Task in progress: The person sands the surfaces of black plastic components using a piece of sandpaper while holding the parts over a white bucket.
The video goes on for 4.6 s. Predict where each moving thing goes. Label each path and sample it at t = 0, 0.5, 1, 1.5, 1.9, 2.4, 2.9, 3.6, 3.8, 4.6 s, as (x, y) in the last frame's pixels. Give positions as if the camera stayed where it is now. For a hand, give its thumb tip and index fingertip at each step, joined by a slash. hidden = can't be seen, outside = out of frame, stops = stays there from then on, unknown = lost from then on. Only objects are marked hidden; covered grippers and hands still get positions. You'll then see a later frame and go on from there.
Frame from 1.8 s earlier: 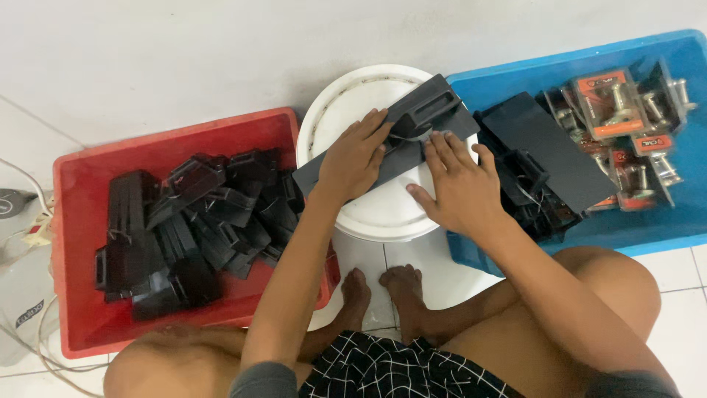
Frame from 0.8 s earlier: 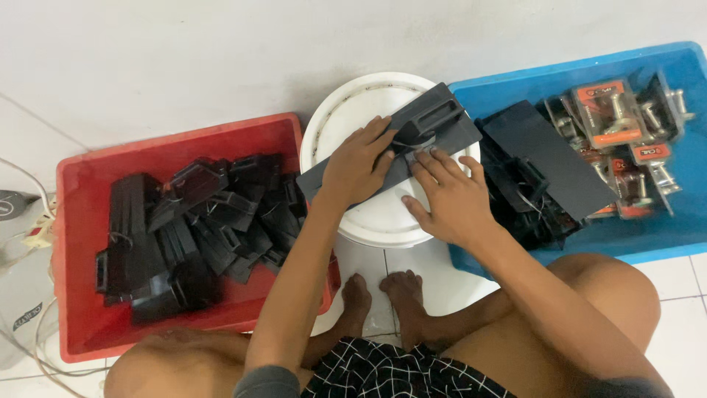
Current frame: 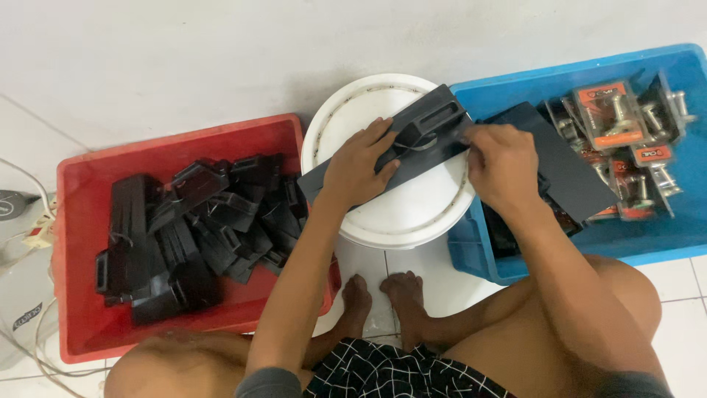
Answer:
black plastic plastering trowel: (391, 149) (391, 149) (390, 151) (386, 151) (393, 166) (389, 158) (391, 160) (392, 159) (393, 160) (420, 124)
small gray piece of sandpaper: (464, 135) (441, 117) (468, 112) (468, 172) (439, 226) (417, 208) (422, 219) (419, 163) (414, 162) (435, 155)
left hand: (397, 164)/(396, 134) (398, 166)/(398, 135) (388, 164)/(397, 136) (387, 166)/(405, 138) (382, 173)/(409, 173) (372, 147)/(392, 120) (372, 149)/(390, 123) (370, 147)/(383, 122) (410, 189)/(379, 150) (383, 188)/(375, 157)
right hand: (474, 147)/(465, 138) (434, 137)/(420, 129) (483, 117)/(468, 105) (472, 177)/(463, 167) (443, 221)/(431, 222) (425, 229)/(411, 228) (433, 245)/(421, 242) (428, 199)/(410, 179) (420, 194)/(415, 169) (425, 159)/(421, 158)

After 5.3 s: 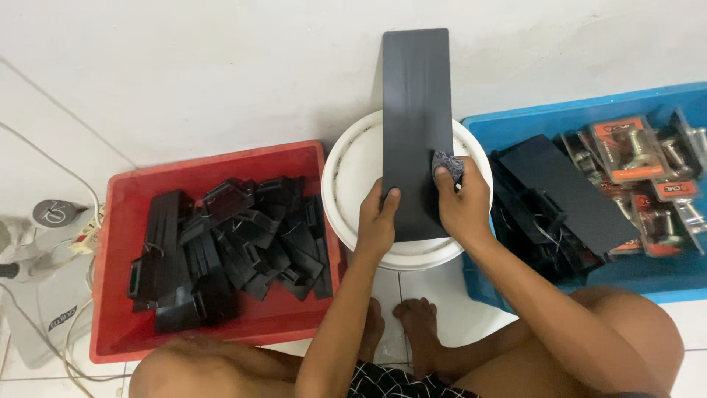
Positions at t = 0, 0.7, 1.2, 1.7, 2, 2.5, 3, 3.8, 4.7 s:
black plastic plastering trowel: (419, 137) (409, 153) (423, 140) (423, 149) (428, 152) (424, 156) (419, 165) (420, 145) (410, 179)
small gray piece of sandpaper: (447, 165) (444, 179) (453, 188) (447, 204) (447, 211) (444, 210) (454, 195) (437, 186) (439, 186)
left hand: (396, 187)/(406, 173) (394, 200)/(395, 186) (415, 204)/(407, 176) (406, 216)/(401, 187) (370, 185)/(394, 158) (405, 131)/(388, 64) (461, 113)/(463, 49) (380, 202)/(394, 185) (369, 202)/(390, 195)
right hand: (444, 171)/(446, 171) (441, 185)/(443, 188) (450, 191)/(448, 194) (447, 206)/(446, 207) (447, 212)/(447, 215) (442, 210)/(445, 213) (461, 191)/(454, 187) (438, 183)/(431, 179) (438, 190)/(431, 185)

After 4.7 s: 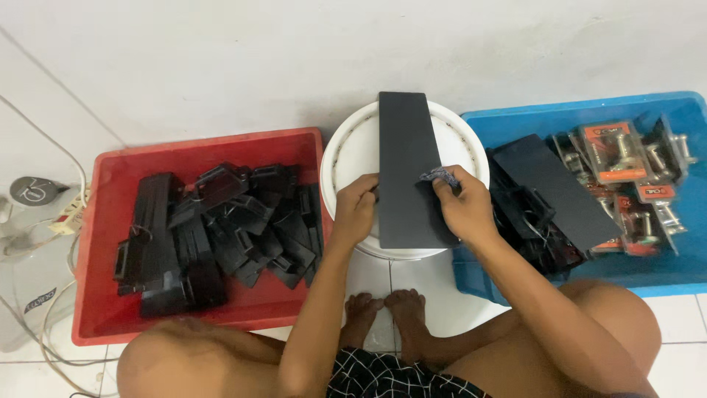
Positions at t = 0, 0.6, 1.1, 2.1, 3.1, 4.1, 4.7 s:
small gray piece of sandpaper: (440, 177) (430, 191) (423, 197) (428, 172) (427, 144) (392, 145) (401, 126)
left hand: (370, 189)/(391, 183) (445, 242)/(418, 191) (418, 249)/(434, 225) (418, 239)/(427, 209) (431, 253)/(428, 203) (434, 254)/(424, 202) (435, 255)/(429, 196)
right hand: (439, 181)/(432, 176) (442, 197)/(431, 186) (441, 209)/(421, 198) (418, 218)/(418, 181) (420, 182)/(424, 147) (394, 179)/(388, 155) (395, 157)/(401, 129)

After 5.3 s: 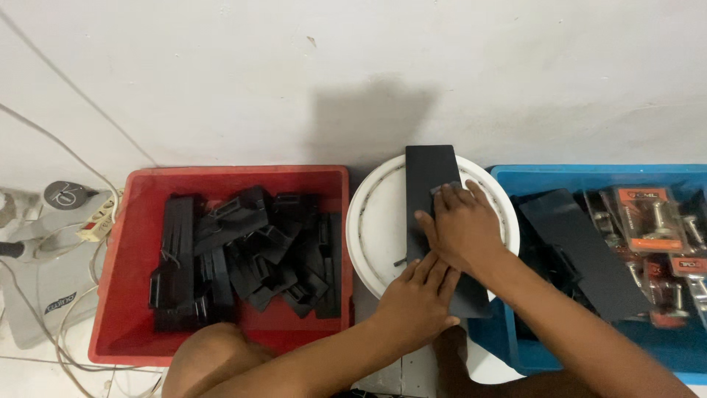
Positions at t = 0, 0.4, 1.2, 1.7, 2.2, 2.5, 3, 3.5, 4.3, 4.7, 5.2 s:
small gray piece of sandpaper: (444, 191) (450, 184) (428, 175) (436, 169) (436, 171) (420, 155) (423, 149) (445, 149) (417, 160) (438, 187) (439, 172)
right hand: (418, 212)/(434, 193) (428, 207)/(442, 185) (419, 213)/(420, 179) (425, 203)/(430, 172) (418, 197)/(428, 172) (411, 181)/(412, 158) (410, 171)/(417, 152) (425, 171)/(438, 158) (433, 181)/(414, 159) (459, 197)/(430, 192) (449, 200)/(434, 174)

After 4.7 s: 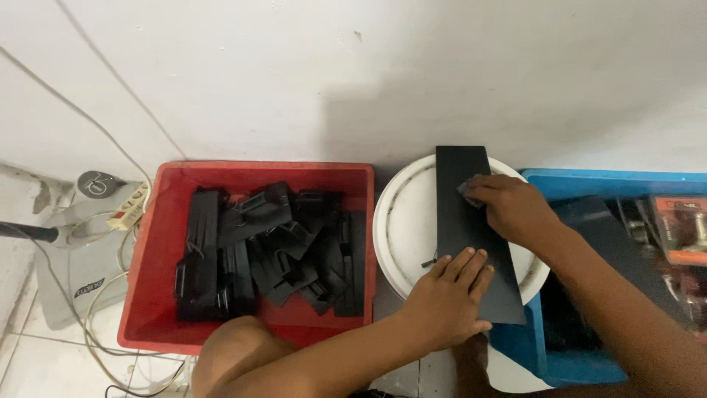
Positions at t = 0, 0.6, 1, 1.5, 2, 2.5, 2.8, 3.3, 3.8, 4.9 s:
small gray piece of sandpaper: (471, 189) (473, 174) (480, 179) (477, 194) (477, 196) (476, 196) (470, 191) (458, 202) stops
left hand: (489, 328)/(492, 267) (488, 327)/(492, 267) (487, 328)/(493, 268) (488, 323)/(496, 267) (495, 327)/(511, 268) (500, 336)/(500, 249) (498, 337)/(498, 251) (496, 335)/(496, 261) (496, 329)/(495, 261) (493, 327)/(493, 266)
right hand: (493, 200)/(462, 194) (483, 203)/(468, 176) (476, 211)/(476, 181) (473, 220)/(468, 201) (480, 218)/(468, 202) (480, 217)/(469, 204) (469, 219)/(458, 198) (465, 226)/(451, 208) (457, 213)/(449, 209) (459, 222)/(448, 212)

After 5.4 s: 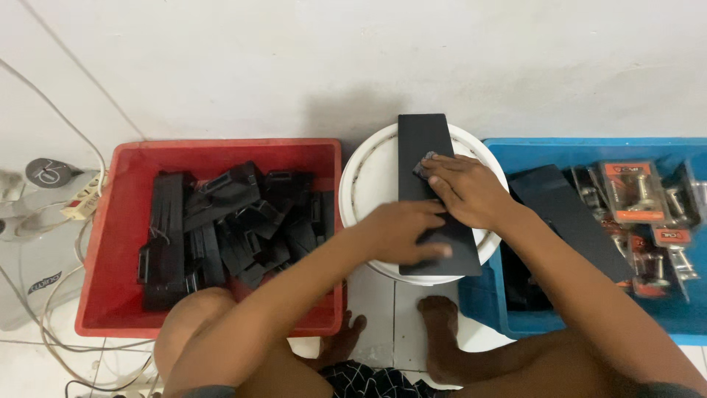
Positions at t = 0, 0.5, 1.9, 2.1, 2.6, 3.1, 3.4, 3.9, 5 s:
small gray piece of sandpaper: (425, 165) hidden (441, 187) (411, 188) (412, 190) (409, 199) hidden hidden (434, 231)
left hand: (450, 253)/(442, 227) (447, 148)/(436, 132) (446, 136)/(442, 126) stops
right hand: (430, 176)/(421, 176) (423, 202)/(417, 186) (439, 195)/(447, 202) (415, 217)/(408, 200) (405, 222)/(406, 201) (406, 228)/(405, 212) (413, 237)/(424, 222) (416, 243)/(430, 235) (431, 252)/(444, 255)

